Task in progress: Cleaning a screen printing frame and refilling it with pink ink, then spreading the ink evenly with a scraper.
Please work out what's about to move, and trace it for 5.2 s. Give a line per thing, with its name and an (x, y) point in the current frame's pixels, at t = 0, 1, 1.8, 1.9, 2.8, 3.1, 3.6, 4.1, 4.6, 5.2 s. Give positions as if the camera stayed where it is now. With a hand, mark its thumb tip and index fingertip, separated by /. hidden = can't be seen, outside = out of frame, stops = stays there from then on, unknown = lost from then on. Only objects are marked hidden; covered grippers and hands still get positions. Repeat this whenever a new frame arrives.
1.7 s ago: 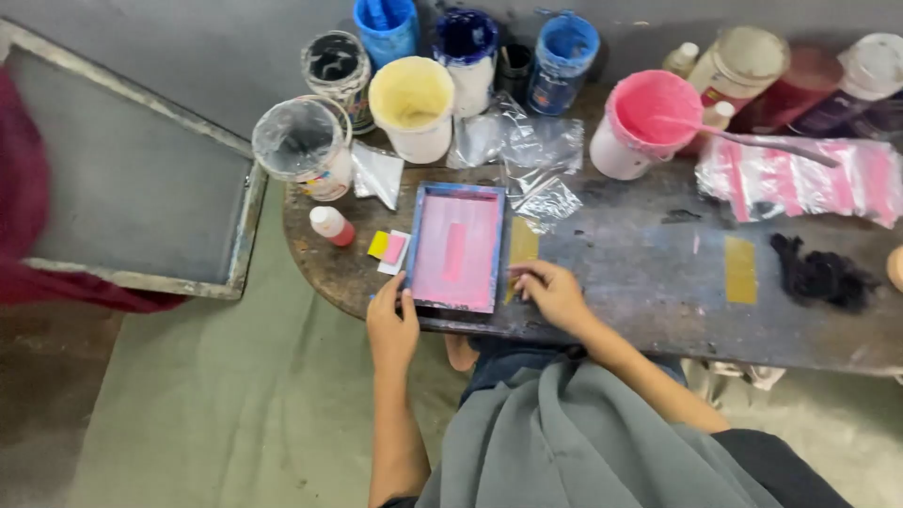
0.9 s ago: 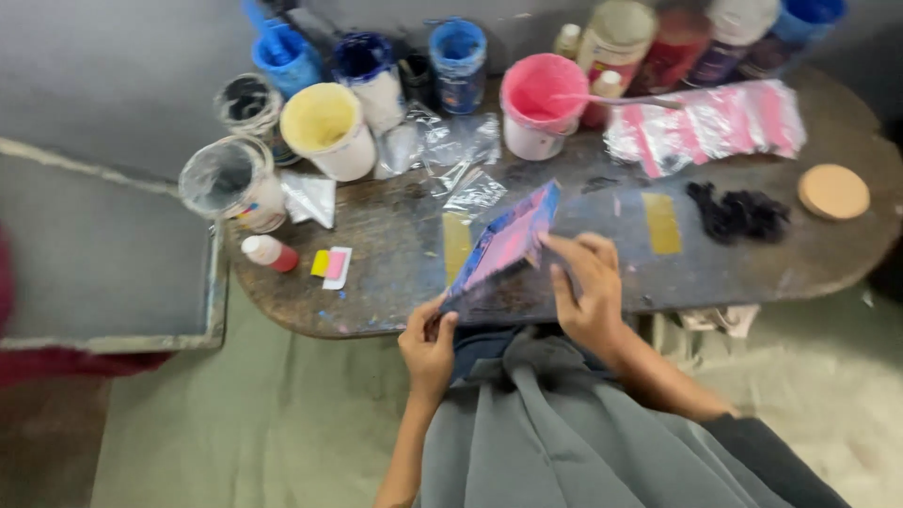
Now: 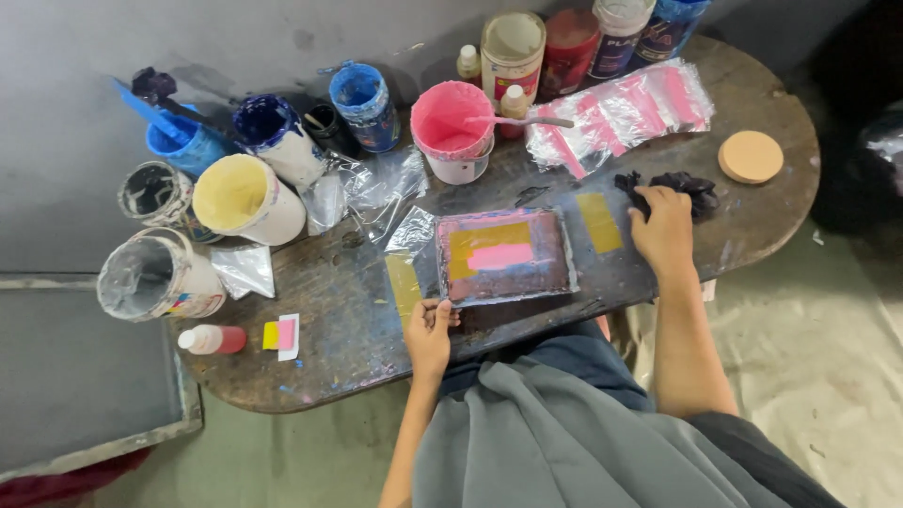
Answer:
black cleaning rag: (674, 193) (589, 215) (461, 225) (458, 232) (568, 205) (550, 203) (581, 202) (560, 203) (457, 228) (509, 195)
left hand: (445, 301)/(444, 305) (443, 298)/(446, 304) (448, 296)/(443, 304) (449, 296)/(443, 304) (443, 295)/(437, 293) (451, 302)/(438, 289) (451, 266)/(450, 258) (439, 270)/(422, 253) stops
right hand: (635, 214)/(637, 193) (587, 219)/(588, 203) (461, 226)/(448, 223) (453, 243)/(444, 232) (581, 214)/(576, 198) (558, 204)/(555, 191) (600, 204)/(599, 189) (570, 204)/(560, 187) (444, 234)/(433, 224) (512, 199)/(507, 193)

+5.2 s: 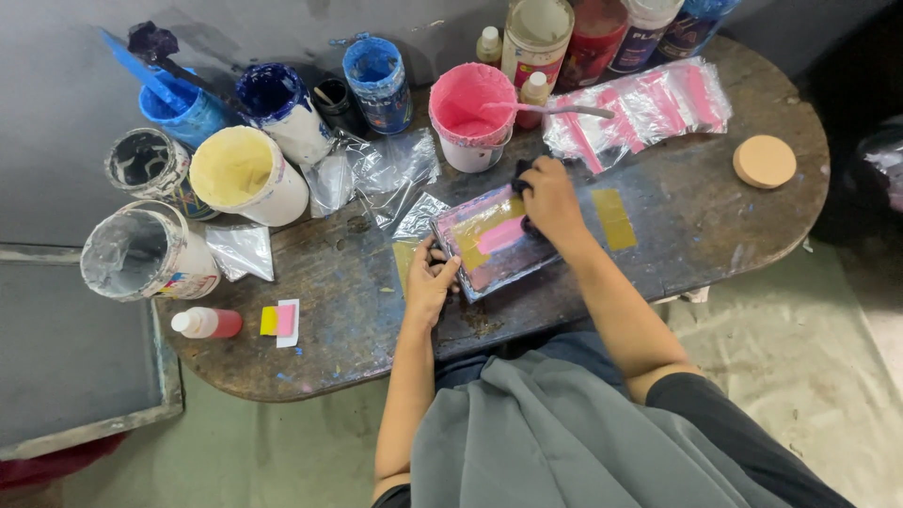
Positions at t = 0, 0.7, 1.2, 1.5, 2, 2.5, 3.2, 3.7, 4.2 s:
black cleaning rag: (525, 186) (465, 211) (521, 195) (565, 175) (555, 198) (484, 207) (489, 209) (472, 201) (493, 200)
right hand: (527, 191)/(522, 185) (439, 233)/(433, 222) (525, 199)/(522, 192) (579, 181)/(578, 168) (533, 206)/(528, 194) (454, 228)/(442, 218) (445, 226)/(441, 221) (467, 214)/(466, 210) (492, 207)/(485, 198)

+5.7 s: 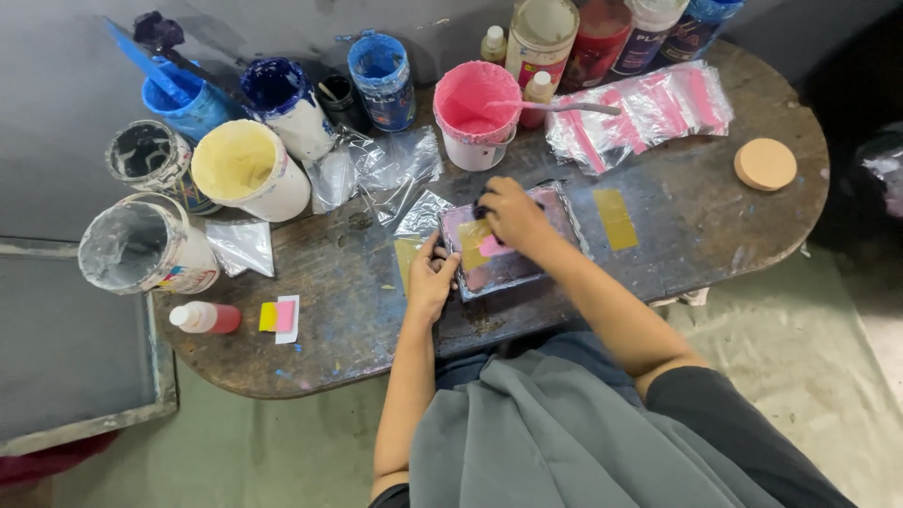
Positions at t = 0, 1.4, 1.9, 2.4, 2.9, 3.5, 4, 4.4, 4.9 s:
black cleaning rag: (485, 206) (544, 190) (484, 209) (534, 186) (586, 184) (566, 204) (569, 218) (543, 233) (550, 249)
right hand: (489, 212)/(484, 208) (538, 205)/(534, 192) (459, 227)/(454, 221) (546, 198)/(542, 200) (594, 174)/(596, 165) (553, 243)/(539, 224) (539, 249)/(534, 237) (516, 257)/(508, 250) (511, 257)/(504, 247)

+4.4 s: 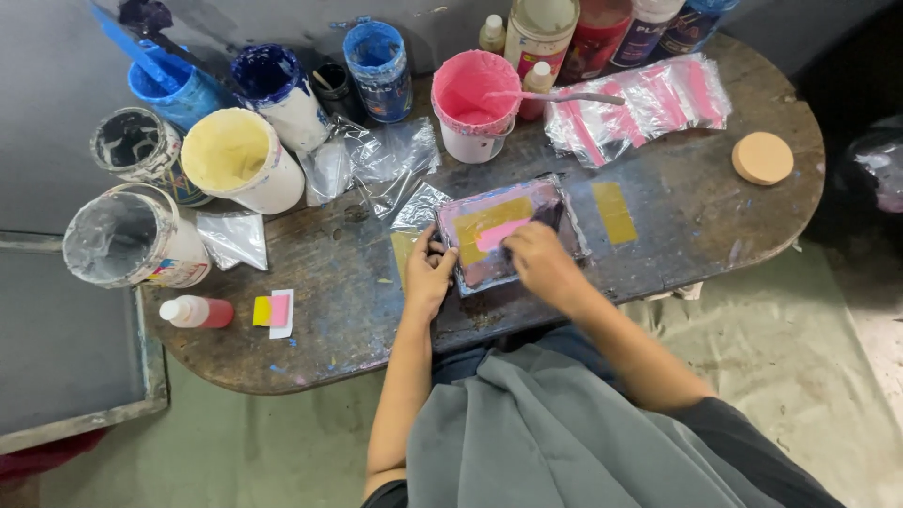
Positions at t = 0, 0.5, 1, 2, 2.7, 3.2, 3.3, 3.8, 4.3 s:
black cleaning rag: (539, 227) (545, 243) (567, 215) (552, 208) (567, 234) (579, 234) (597, 238) (532, 266) (567, 260)
right hand: (512, 251)/(503, 244) (506, 251)/(499, 241) (555, 217)/(548, 209) (521, 211)/(516, 204) (533, 243)/(526, 233) (565, 259)/(557, 247) (583, 249)/(576, 240) (508, 292)/(497, 283) (539, 276)/(530, 266)

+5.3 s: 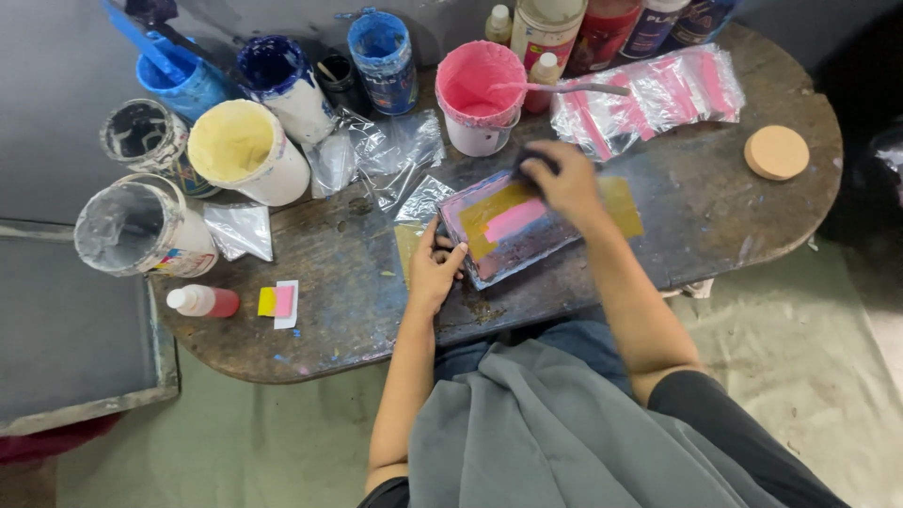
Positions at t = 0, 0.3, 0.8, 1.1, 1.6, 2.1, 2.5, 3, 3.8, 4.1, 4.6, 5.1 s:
black cleaning rag: (535, 171) (536, 183) (482, 213) (484, 213) (488, 214) (491, 207) (534, 180) (542, 186) (524, 190) (551, 195) (506, 208) (548, 186)
left hand: (462, 247)/(436, 218) (460, 242)/(436, 219) (457, 241)/(435, 220) (460, 241)/(434, 217) (460, 242)/(436, 219) (458, 246)/(432, 219) (457, 244)/(434, 218) (431, 200)/(433, 195) (430, 209)/(431, 203) (432, 213)/(435, 210) (443, 212)/(444, 211) (441, 212)/(441, 210)
right hand: (527, 161)/(530, 146) (515, 182)/(520, 168) (454, 227)/(445, 215) (458, 231)/(451, 219) (466, 237)/(457, 225) (451, 215)/(444, 206) (537, 185)/(534, 172) (541, 190)/(545, 180) (528, 191)/(522, 183) (555, 193)/(553, 182) (471, 226)/(466, 211) (552, 192)/(550, 181)

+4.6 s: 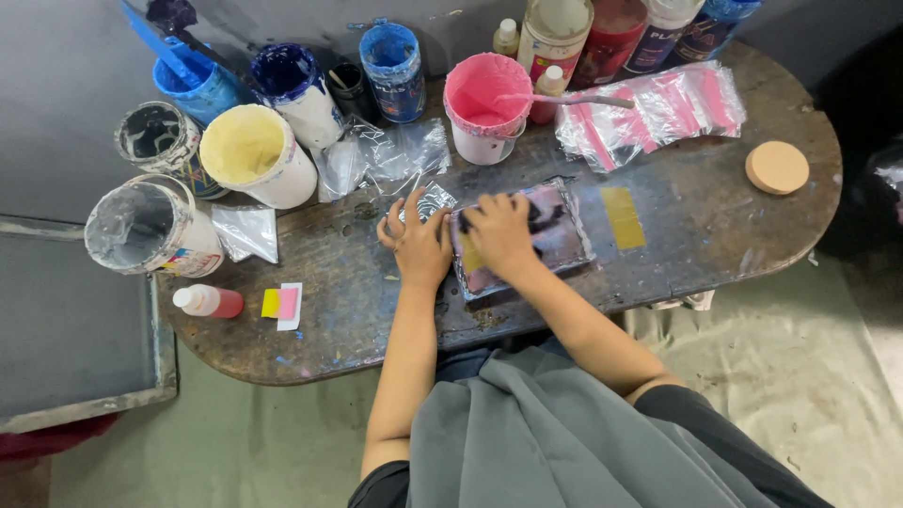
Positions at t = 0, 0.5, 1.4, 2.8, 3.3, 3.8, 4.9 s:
black cleaning rag: (508, 216) (550, 195) (566, 210) (463, 220) (504, 240) (493, 230) (481, 241)
right hand: (473, 232)/(468, 218) (554, 200)/(552, 190) (561, 218)/(563, 208) (460, 237)/(454, 226) (477, 284)/(470, 274) (468, 269)/(463, 263) (465, 257)/(459, 246)

